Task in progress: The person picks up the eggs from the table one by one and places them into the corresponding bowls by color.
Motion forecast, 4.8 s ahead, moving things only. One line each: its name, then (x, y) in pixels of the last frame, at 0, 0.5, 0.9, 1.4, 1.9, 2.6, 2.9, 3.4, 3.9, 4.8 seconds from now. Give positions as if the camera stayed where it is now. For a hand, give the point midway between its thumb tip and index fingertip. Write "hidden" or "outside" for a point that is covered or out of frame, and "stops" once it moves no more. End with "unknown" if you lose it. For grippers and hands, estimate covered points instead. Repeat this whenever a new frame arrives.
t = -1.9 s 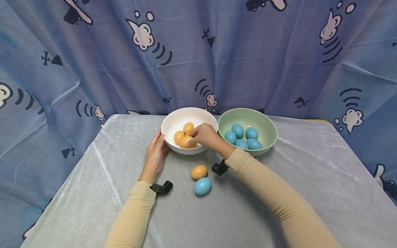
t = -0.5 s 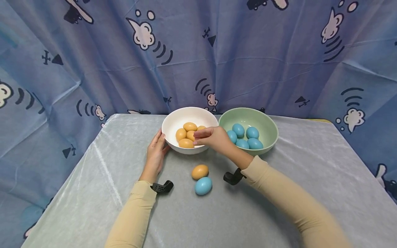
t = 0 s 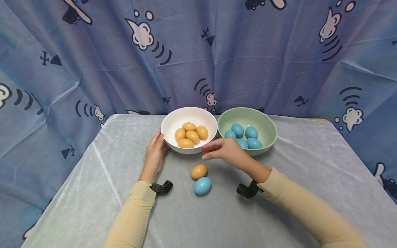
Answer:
yellow egg: (199, 172) (199, 172) (199, 172) (199, 172) (199, 172) (199, 171) (200, 168) (202, 157) (200, 141) (197, 141)
right hand: (208, 153) (211, 161) (211, 165) (210, 167) (208, 168) (206, 168) (206, 165) (209, 154) (208, 138) (203, 139)

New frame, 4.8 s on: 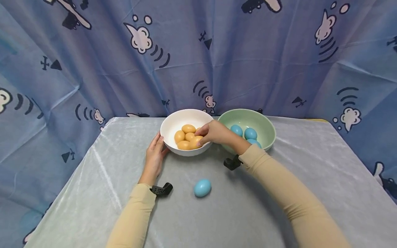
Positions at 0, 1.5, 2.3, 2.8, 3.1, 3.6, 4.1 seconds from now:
blue egg: (202, 188) (202, 188) (202, 188) (201, 186) (201, 186) (200, 186) (210, 164)
right hand: (202, 140) (203, 156) (212, 180) (211, 182) (208, 183) (207, 182) (217, 162)

